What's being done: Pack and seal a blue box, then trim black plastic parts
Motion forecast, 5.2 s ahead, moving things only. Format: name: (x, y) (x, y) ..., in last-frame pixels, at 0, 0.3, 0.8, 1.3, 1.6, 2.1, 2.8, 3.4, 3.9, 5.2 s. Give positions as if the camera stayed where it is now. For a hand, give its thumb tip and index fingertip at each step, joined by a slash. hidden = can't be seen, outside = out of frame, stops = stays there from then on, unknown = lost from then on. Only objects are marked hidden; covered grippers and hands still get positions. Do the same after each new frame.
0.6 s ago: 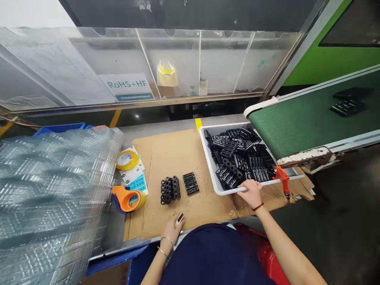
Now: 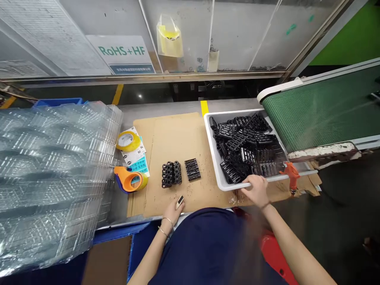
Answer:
cream utility knife: (179, 202) (195, 201) (206, 179) (197, 158) (185, 159) (197, 136) (233, 130) (223, 176) (222, 183) hidden
bunch of black plastic parts: (174, 173) (174, 173) (174, 173) (177, 171) (181, 162) (201, 134) stops
black plastic slotted part: hidden hidden hidden hidden hidden hidden (221, 138) (182, 201) (181, 208) (191, 215)
left hand: (184, 204)/(184, 202) (193, 205)/(197, 203) (164, 186)/(154, 174) (178, 183)/(166, 164) (184, 172)/(174, 157) (205, 137)/(201, 130) (198, 169)/(190, 149) (193, 206)/(184, 188) (194, 211)/(187, 194) (212, 231)/(201, 197)
right hand: (242, 186)/(243, 187) (203, 203)/(197, 193) (205, 187)/(204, 195) (186, 168)/(189, 168) (181, 168)/(184, 167) (195, 142)/(197, 138) (220, 142)/(228, 144) (227, 179)/(215, 178) (226, 189)/(217, 192) unknown

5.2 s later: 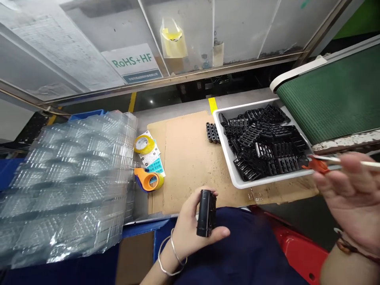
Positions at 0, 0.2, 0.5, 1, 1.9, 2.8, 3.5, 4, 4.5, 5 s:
cream utility knife: hidden hidden (303, 229) (296, 225) (283, 223) (281, 216) (283, 216) (272, 207) (271, 198) (288, 231)
black plastic slotted part: (206, 213) (218, 228) (226, 236) (220, 232) (221, 239) (221, 238) (222, 238) (221, 228) (220, 220) (216, 229)
left hand: (229, 229)/(215, 194) (243, 246)/(226, 202) (253, 258)/(237, 209) (244, 244)/(234, 206) (218, 205)/(230, 235) (221, 202)/(233, 223) (222, 203)/(230, 226) unknown

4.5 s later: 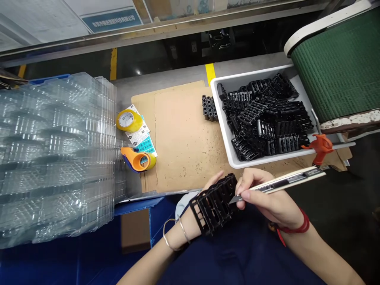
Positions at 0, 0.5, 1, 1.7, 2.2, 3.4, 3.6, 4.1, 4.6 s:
cream utility knife: (279, 184) (303, 226) (300, 247) (265, 189) (266, 237) (263, 170) (258, 158) (298, 216) (291, 222)
black plastic slotted part: (214, 204) (211, 217) (210, 226) (202, 198) (201, 191) (199, 107) stops
black plastic slotted part: hidden hidden hidden hidden hidden (250, 145) (250, 145) (215, 192) (221, 206)
left hand: (228, 212)/(223, 181) (230, 230)/(222, 187) (227, 232)/(222, 190) (212, 200)/(206, 177) (220, 198)/(204, 170) (193, 111)/(189, 111) (196, 134)/(193, 135) (233, 200)/(228, 173) (230, 207)/(225, 191)
right hand: (238, 194)/(244, 196) (239, 210)/(247, 216) (236, 217)/(245, 226) (230, 189)/(231, 197) (232, 201)/(217, 203) (260, 154)/(259, 158) (259, 145)/(255, 145) (250, 177)/(269, 189) (230, 188)/(251, 187)

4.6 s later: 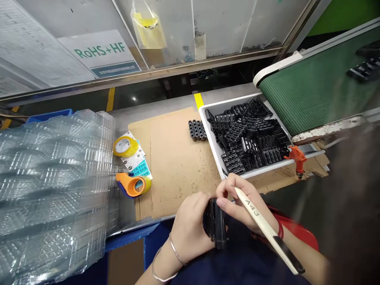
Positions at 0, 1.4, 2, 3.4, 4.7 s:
cream utility knife: (264, 226) (283, 222) (284, 226) (282, 234) (263, 232)
black plastic slotted part: (216, 223) (223, 245) (222, 245) (201, 226) (213, 205)
left hand: (224, 223)/(217, 207) (234, 243)/(228, 213) (234, 242)/(230, 215) (186, 240)/(214, 199) (206, 213)/(206, 187)
right hand: (216, 202)/(235, 200) (240, 212)/(245, 217) (241, 217)/(243, 223) (234, 212)/(240, 216) (223, 192)/(234, 195)

